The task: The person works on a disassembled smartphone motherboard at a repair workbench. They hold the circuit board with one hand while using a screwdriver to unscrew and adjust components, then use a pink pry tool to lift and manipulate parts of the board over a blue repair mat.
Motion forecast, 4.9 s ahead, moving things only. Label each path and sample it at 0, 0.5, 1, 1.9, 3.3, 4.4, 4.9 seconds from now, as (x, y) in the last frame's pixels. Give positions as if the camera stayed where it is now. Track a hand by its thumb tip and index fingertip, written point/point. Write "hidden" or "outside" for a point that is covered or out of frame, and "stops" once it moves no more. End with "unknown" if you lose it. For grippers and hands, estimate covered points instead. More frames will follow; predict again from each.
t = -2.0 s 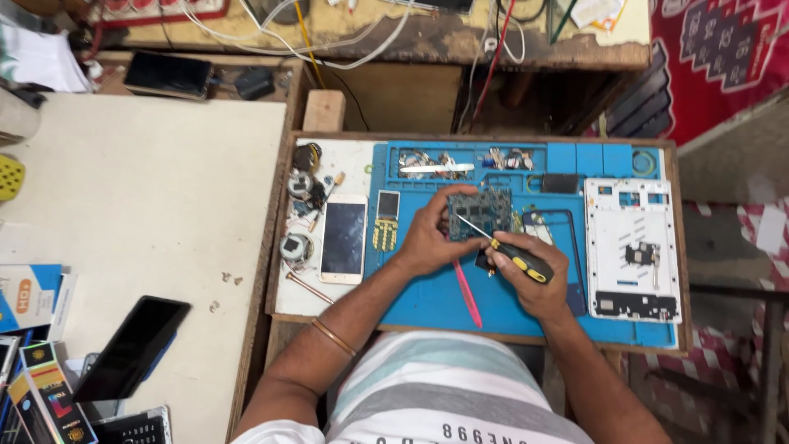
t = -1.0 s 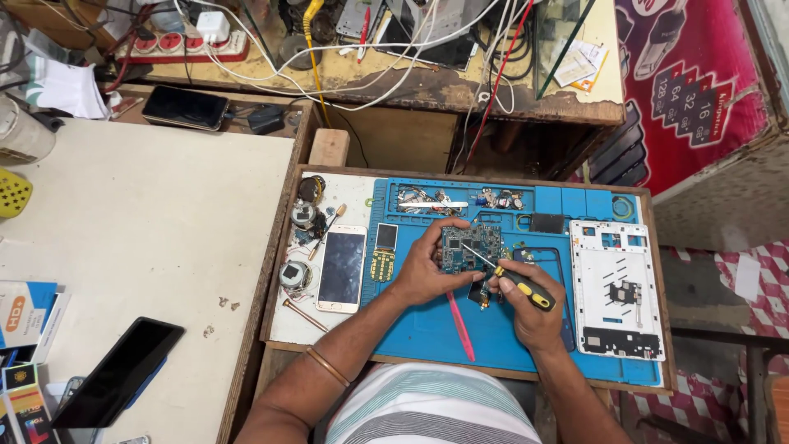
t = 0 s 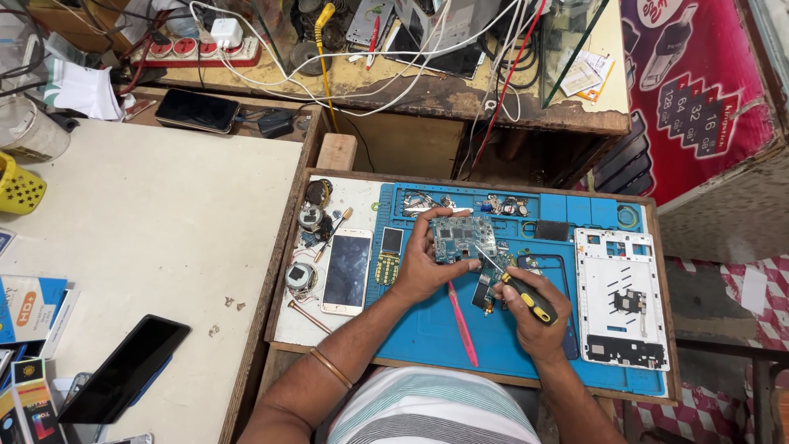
blue-green circuit board: (462, 238) (452, 238) (450, 241) (454, 253) (449, 269) (453, 270) (459, 275)
black and yellow screwdriver: (515, 287) (516, 290) (513, 292) (489, 309) (476, 314) (495, 298) (498, 300)
left hand: (474, 265)/(453, 213) (463, 262)/(441, 212) (445, 248)/(438, 215) (414, 237)/(440, 233) (433, 264)/(444, 242) (436, 262)/(445, 261) (437, 264)/(449, 268)
right hand: (508, 292)/(509, 272) (504, 291)/(507, 275) (501, 294)/(504, 278) (479, 317)/(488, 294) (468, 320)/(476, 299) (480, 301)/(483, 282) (483, 299)/(486, 282)

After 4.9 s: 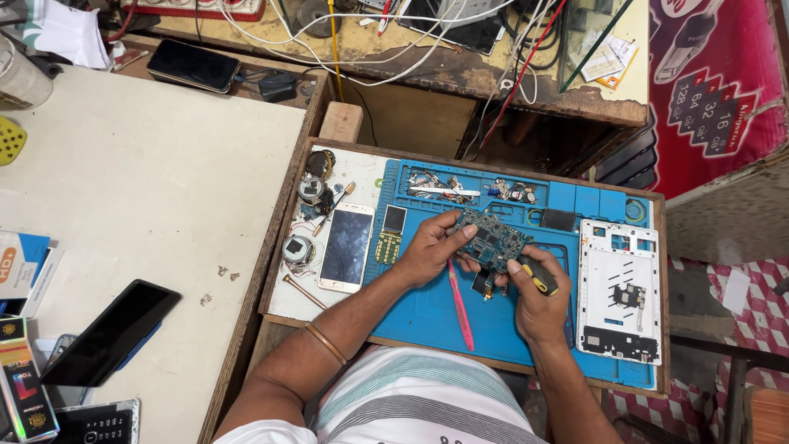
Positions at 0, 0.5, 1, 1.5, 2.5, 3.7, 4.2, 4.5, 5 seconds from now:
blue-green circuit board: (491, 241) (496, 241) (497, 249) (498, 249) (502, 255) (498, 261) (495, 258) stops
black and yellow screwdriver: (528, 268) (538, 263) (541, 265) (542, 267) (545, 266) (545, 267) (544, 268) (537, 268) (535, 267)
left hand: (471, 227)/(480, 233) (480, 248)/(482, 203) (487, 281)/(483, 217) (488, 281)/(479, 220) (488, 280)/(485, 225) (486, 294)/(478, 230) (486, 293)/(484, 230) (480, 284)/(483, 233) (482, 282)/(480, 229)
right hand: (513, 266)/(516, 249) (526, 260)/(527, 246) (532, 263)/(526, 252) (533, 267)/(527, 251) (542, 268)/(539, 258) (541, 266)/(536, 258) (538, 264)/(532, 258) (528, 265)/(527, 257) (520, 263)/(524, 258)

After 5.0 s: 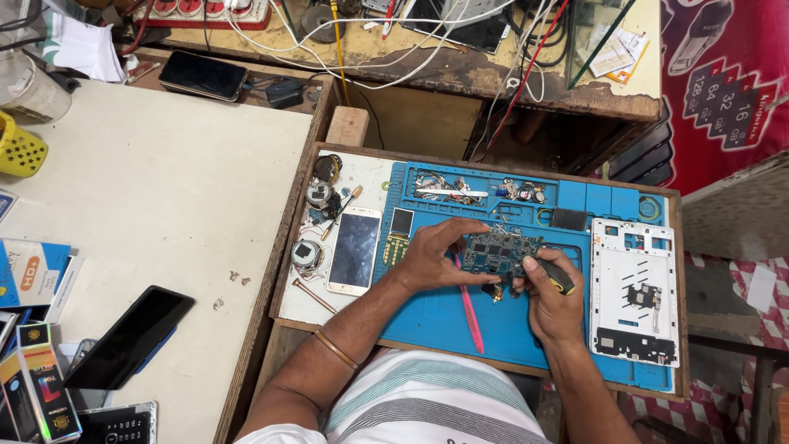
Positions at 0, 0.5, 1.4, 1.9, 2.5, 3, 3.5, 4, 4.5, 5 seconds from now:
black and yellow screwdriver: (545, 266) (569, 278) (522, 294) (511, 296) stops
left hand: (491, 282)/(488, 229) (490, 273)/(472, 217) (490, 278)/(476, 221) (487, 275)/(471, 220) (486, 279)/(470, 225) (487, 281)/(472, 224) (485, 272)/(469, 220) (486, 274)/(469, 223) (489, 281)/(474, 229) (488, 278)/(479, 228)
right hand: (530, 262)/(534, 257) (561, 287)/(566, 261) (515, 294)/(517, 275) (500, 296)/(508, 275) (497, 300)/(505, 280) (497, 297)/(505, 275) (496, 299)/(502, 277) (495, 300)/(502, 281) (489, 302)/(497, 285) (495, 299)/(502, 279)

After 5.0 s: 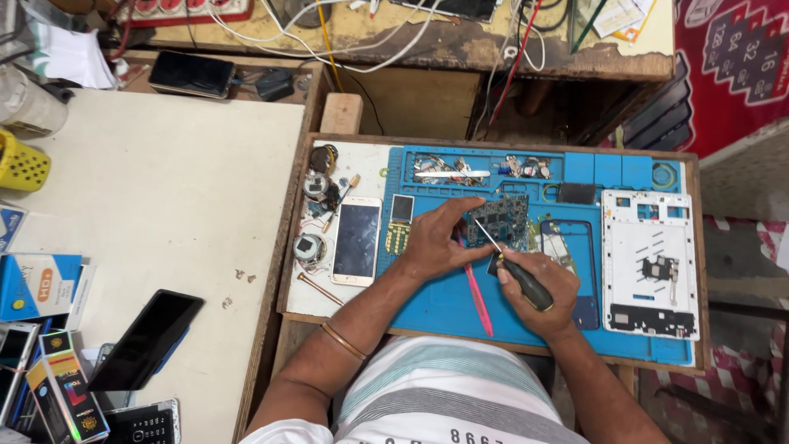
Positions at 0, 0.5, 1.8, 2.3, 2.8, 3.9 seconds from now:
black and yellow screwdriver: (514, 270) (535, 266) (546, 253) (542, 258) (545, 257) (525, 265)
left hand: (495, 250)/(482, 199) (497, 252)/(490, 208) (498, 255)/(493, 213) (495, 257)/(487, 209) (496, 257)/(490, 215) (499, 249)/(476, 195)
right hand: (503, 271)/(509, 249) (528, 266)/(526, 250) (546, 251)/(540, 240) (538, 258)/(535, 245) (543, 255)/(539, 244) (516, 268)/(522, 249)

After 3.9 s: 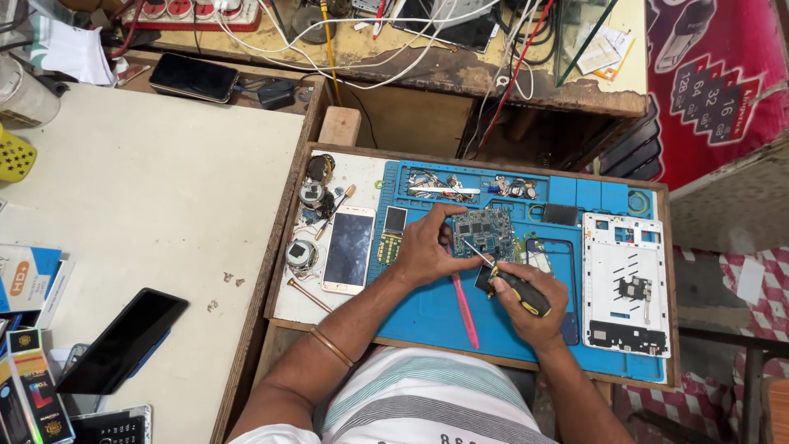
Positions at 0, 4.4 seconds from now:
black and yellow screwdriver: (507, 279) (468, 282)
right hand: (498, 281)/(504, 264) (469, 287)/(455, 279)

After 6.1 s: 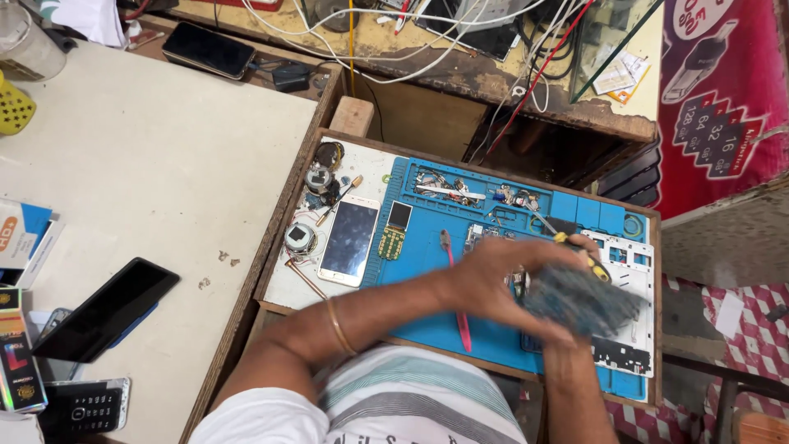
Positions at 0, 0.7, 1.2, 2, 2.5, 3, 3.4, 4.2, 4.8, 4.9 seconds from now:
blue-green circuit board: (584, 301) (512, 239) (513, 243) (513, 244) (511, 246) (502, 225) (505, 237) (503, 234) (508, 260) (509, 261)
black and yellow screwdriver: (571, 245) (545, 265) (552, 268) (553, 271) (551, 272) (534, 291) (517, 288) (567, 265) (547, 275) (547, 276)
left hand: (559, 340)/(579, 265) (497, 268)/(507, 204) (499, 271)/(512, 212) (497, 275)/(510, 213) (495, 277)/(507, 216) (492, 257)/(490, 200) (491, 268)/(497, 213) (490, 264)/(497, 207) (488, 286)/(507, 232) (488, 287)/(508, 232)
right hand: (585, 264)/(574, 244) (535, 262)/(541, 247) (542, 261)/(543, 252) (544, 264)/(542, 257) (542, 263)/(540, 256) (532, 308)/(539, 272) (509, 291)/(517, 268) (555, 263)/(564, 249) (539, 265)/(533, 260) (539, 266)/(533, 262)

